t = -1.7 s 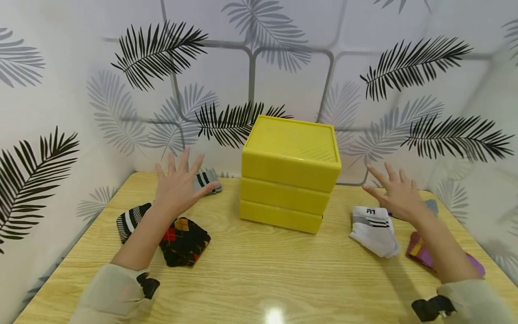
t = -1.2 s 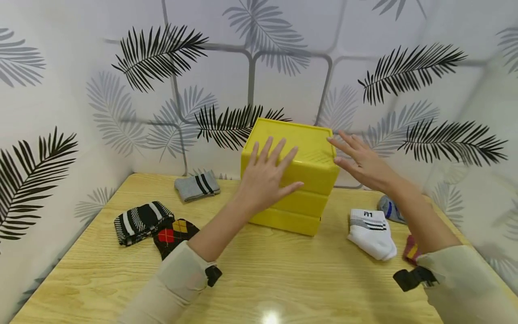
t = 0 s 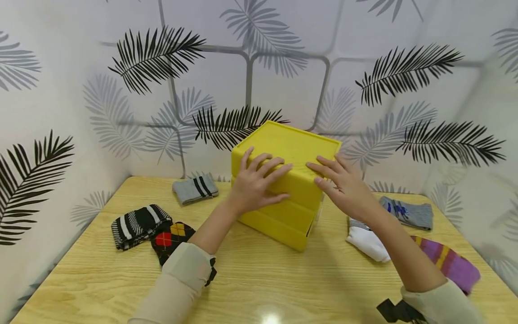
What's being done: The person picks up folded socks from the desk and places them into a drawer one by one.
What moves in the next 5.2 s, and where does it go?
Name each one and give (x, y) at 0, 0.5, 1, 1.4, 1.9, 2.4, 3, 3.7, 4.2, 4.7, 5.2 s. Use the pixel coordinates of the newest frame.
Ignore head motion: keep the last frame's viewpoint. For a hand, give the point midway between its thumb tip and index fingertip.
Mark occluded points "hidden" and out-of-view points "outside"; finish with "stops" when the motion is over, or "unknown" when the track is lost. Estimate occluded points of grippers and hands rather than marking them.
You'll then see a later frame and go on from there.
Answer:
yellow drawer with white handle: (282, 182) (280, 181) (288, 181) (315, 192) (304, 195) (306, 193) (292, 185) (283, 182) stops
left hand: (289, 180) (305, 183) (317, 180) (303, 186) (280, 180) (294, 174) (282, 167) (275, 163) (268, 138) (261, 137) unknown
right hand: (309, 171) (317, 158) (320, 154) (322, 165) (316, 173) (321, 172) (308, 166) (302, 165) (302, 165) (305, 167) (282, 188)

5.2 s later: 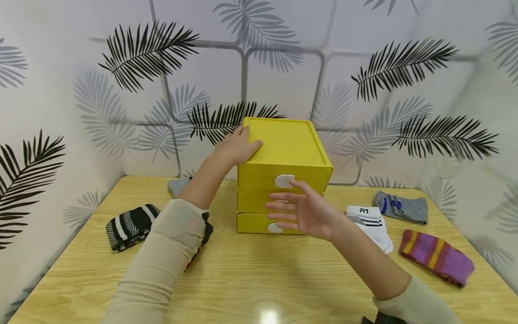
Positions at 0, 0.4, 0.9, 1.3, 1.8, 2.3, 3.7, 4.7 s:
yellow drawer with white handle: (283, 179) (284, 179) (284, 183) (286, 187) (288, 193) (289, 203) (289, 219) (290, 219)
right hand: (279, 185) (280, 176) (281, 181) (283, 190) (286, 202) (290, 218) (288, 250) (369, 214)

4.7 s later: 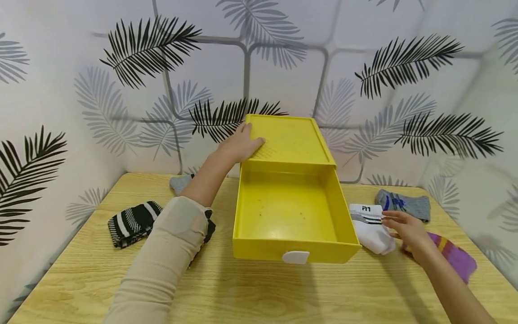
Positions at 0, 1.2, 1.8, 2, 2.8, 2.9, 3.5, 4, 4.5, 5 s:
white socks with black stripes: (372, 228) (373, 229) (374, 229) (373, 229) (379, 206) (380, 203) (382, 179) (351, 181) (301, 195) (275, 200)
right hand: (372, 212) (359, 220) (363, 217) (366, 217) (379, 198) (380, 195) (386, 171) (358, 170) (307, 181) (283, 188)

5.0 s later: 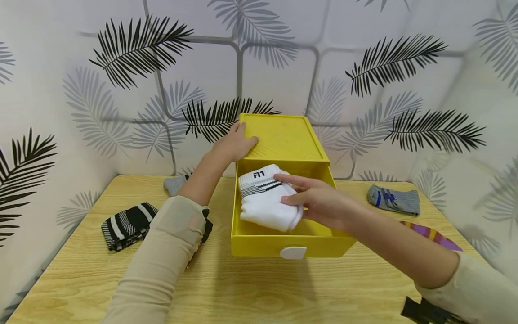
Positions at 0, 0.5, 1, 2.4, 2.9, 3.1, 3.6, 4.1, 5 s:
purple socks with orange stripes: (431, 238) (431, 238) (431, 238) (428, 245) (418, 246) (414, 244) (407, 243) (403, 241) (399, 216)
right hand: (278, 186) (273, 197) (289, 194) (408, 231) (404, 232) (399, 233) (396, 226) (399, 224) (399, 203)

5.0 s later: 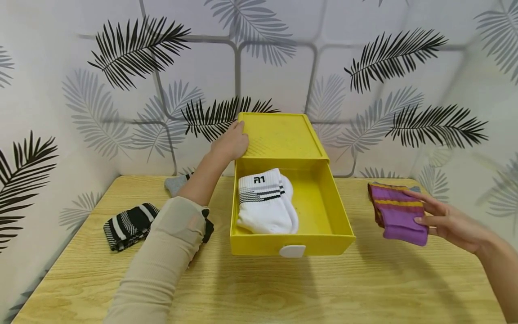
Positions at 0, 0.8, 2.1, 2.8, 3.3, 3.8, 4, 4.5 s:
purple socks with orange stripes: (399, 213) (397, 185) (313, 191) (305, 200) (302, 197) stops
right hand: (400, 200) (400, 173) (320, 173) (309, 188) (327, 180) (311, 233) (288, 260) (284, 243)

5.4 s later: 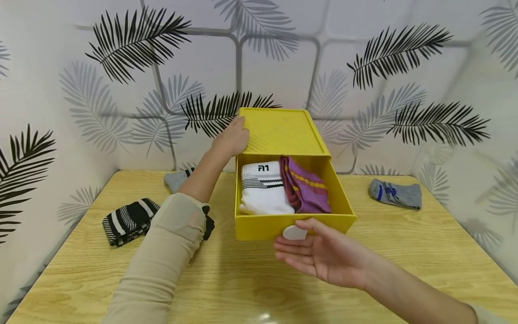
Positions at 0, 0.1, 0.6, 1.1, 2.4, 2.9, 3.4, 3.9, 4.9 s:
yellow drawer with white handle: (291, 201) (290, 199) (290, 200) (290, 200) (290, 200) (290, 200) (290, 195) (287, 183) (283, 171)
purple socks with orange stripes: (306, 187) (306, 187) (306, 187) (296, 182) (306, 185) (306, 185) (306, 185) (306, 185) hidden
right hand: (288, 225) (287, 224) (294, 201) (277, 176) (281, 253) (287, 226) (288, 214) (282, 193) (278, 172)

